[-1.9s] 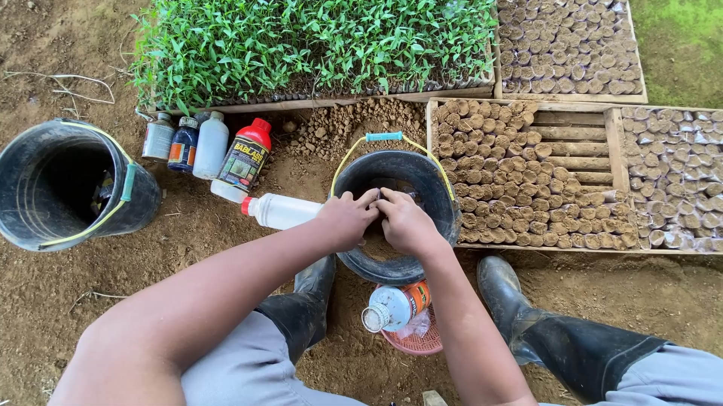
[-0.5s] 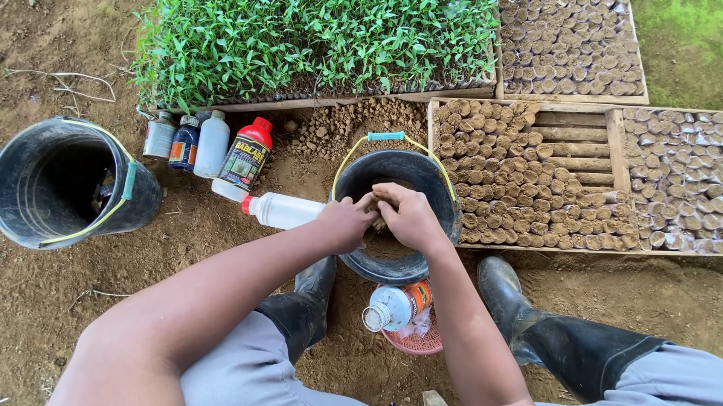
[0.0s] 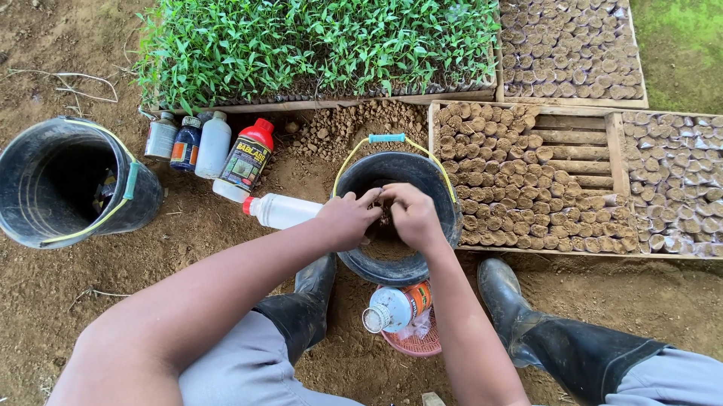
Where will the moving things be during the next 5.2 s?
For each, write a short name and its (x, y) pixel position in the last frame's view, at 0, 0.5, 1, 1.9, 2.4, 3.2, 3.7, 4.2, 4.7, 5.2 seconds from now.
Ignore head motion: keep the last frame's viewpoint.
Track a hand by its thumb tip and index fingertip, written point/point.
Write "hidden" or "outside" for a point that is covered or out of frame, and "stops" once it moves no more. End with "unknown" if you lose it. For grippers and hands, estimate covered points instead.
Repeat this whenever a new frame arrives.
small soil-filled plastic seedling bag: (384, 211) (397, 207) (398, 203) (389, 192) (386, 190) (388, 201) stops
left hand: (364, 241)/(371, 212) (388, 228)/(400, 197) (391, 219)/(405, 188) (393, 211)/(396, 186) (392, 210)/(389, 183) (387, 214)/(395, 189) (393, 215)/(396, 187) stops
right hand: (399, 203)/(379, 198) (405, 197)/(400, 187) (404, 196)/(403, 190) (390, 204)/(399, 192) (402, 207)/(404, 173) (386, 217)/(386, 203) (383, 218)/(380, 198) (381, 221)/(378, 201) (389, 213)/(390, 199) (385, 216)/(382, 200)

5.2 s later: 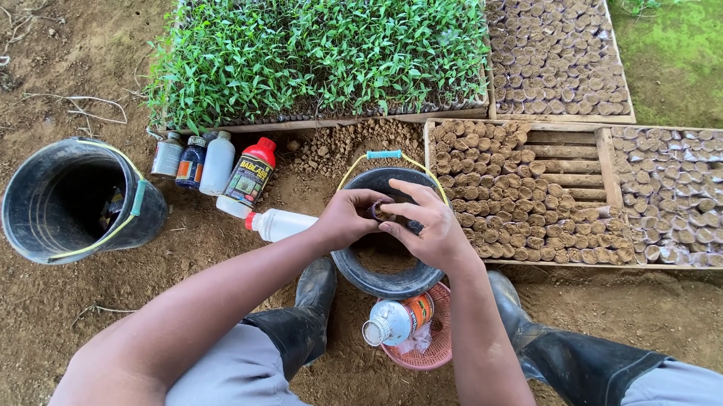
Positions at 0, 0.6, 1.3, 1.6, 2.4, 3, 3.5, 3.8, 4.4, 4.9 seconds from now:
left hand: (389, 228)/(391, 200) (388, 226)/(391, 198) (387, 227)/(389, 200) (387, 226)/(389, 202) (395, 228)/(394, 198) (390, 229)/(391, 197) (393, 233)/(394, 210) stops
right hand: (382, 224)/(379, 208) (382, 224)/(380, 212) (384, 225)/(382, 209) (382, 226)/(385, 217) (372, 266)/(375, 269) (411, 212)/(402, 214) (431, 145)/(410, 181) (419, 151)/(404, 189) (413, 162)/(398, 199) (404, 183)/(384, 209)

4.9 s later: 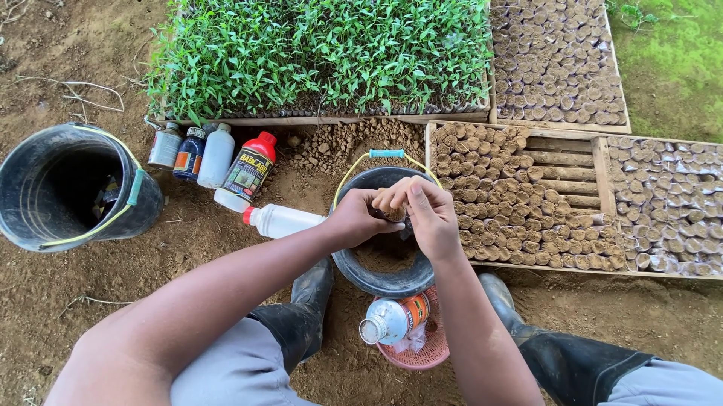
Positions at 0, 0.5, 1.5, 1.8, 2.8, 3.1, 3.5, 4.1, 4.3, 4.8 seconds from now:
left hand: (398, 228)/(398, 212) (401, 230)/(401, 208) (400, 233)/(402, 207) (399, 205)/(402, 205) (398, 206)/(400, 206) (384, 179)/(402, 207) (377, 175)/(401, 211) (378, 175)/(401, 210) (394, 194)/(398, 209) (400, 222)/(397, 209)
right hand: (414, 182)/(392, 207) (387, 207)/(396, 175) (415, 188)/(404, 172) (388, 230)/(384, 228) (398, 224)/(397, 220) (463, 165)/(436, 186) (436, 161)/(413, 195) (438, 168)/(415, 204) (457, 169)/(432, 201) (382, 238)/(385, 244)

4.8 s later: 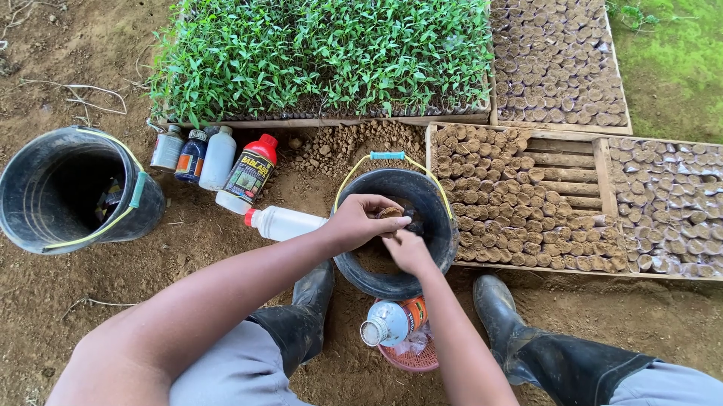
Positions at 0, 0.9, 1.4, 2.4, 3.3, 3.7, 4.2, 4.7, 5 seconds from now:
left hand: (401, 223)/(399, 210) (403, 222)/(400, 211) (401, 216)/(401, 210) (388, 200)/(394, 209) (369, 173)/(397, 209) (376, 177)/(401, 211) (391, 199)/(399, 209) (388, 188)/(394, 194) (392, 191)/(397, 195)
right hand: (384, 239)/(387, 245) (391, 265)/(393, 259) (379, 269)/(377, 267) (446, 186)/(431, 193) (384, 217)/(396, 182) (394, 206)/(398, 178) (392, 213)/(399, 179) (391, 247)/(389, 207) (392, 249)/(393, 228)

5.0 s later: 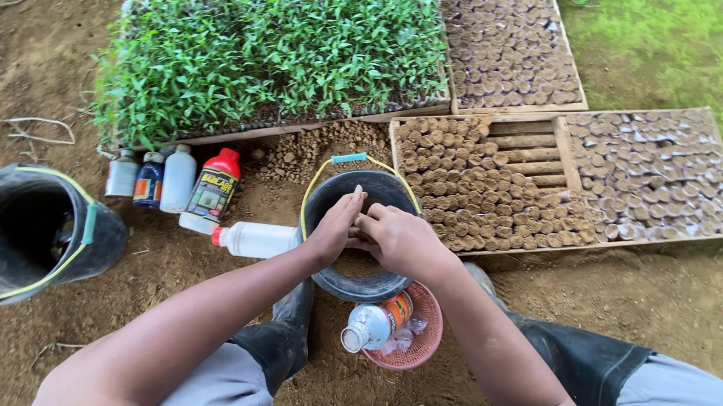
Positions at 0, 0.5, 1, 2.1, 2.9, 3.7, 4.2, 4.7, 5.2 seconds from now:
small soil-filled plastic seedling bag: (364, 227) (430, 204) (498, 158) (487, 148) (485, 141) stops
small empty clear plastic bag: hidden hidden hidden hidden hidden (369, 202) (361, 200) (378, 191) (384, 191)
left hand: (359, 192)/(367, 194) (388, 246)/(371, 237) (355, 287)/(344, 277) (348, 295)/(335, 290) (321, 230)/(313, 212) (332, 232)/(320, 212) (354, 204)/(345, 187) (373, 202)/(363, 179) (382, 201)/(377, 198)
right hand: (366, 249)/(365, 228) (426, 214)/(428, 204) (493, 157)/(496, 155) (478, 144)/(483, 148) (377, 197)/(374, 197) (373, 205)/(374, 204) (372, 206)/(368, 179) (390, 200)/(388, 173) (385, 194)/(383, 171)

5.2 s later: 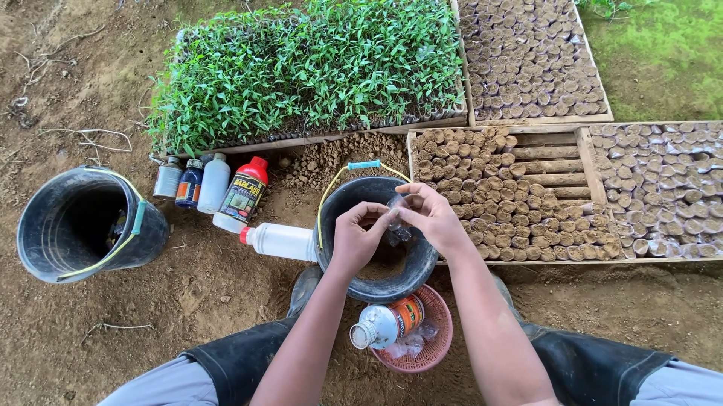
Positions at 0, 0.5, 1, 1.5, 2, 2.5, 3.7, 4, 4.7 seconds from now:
left hand: (395, 216)/(390, 213) (400, 218)/(391, 207) (397, 219)/(394, 217) (397, 218)/(394, 219) (381, 206)/(382, 211) (398, 217)/(393, 215) (386, 214)/(383, 213) (385, 215)/(378, 216) (378, 212)/(365, 196)
right hand: (398, 209)/(398, 187) (408, 195)/(414, 181) (409, 197)/(414, 183) (409, 197)/(414, 184) (399, 205)/(403, 186) (406, 200)/(408, 183) (396, 201)/(396, 191) (395, 201)/(394, 190) (400, 200)/(400, 187)

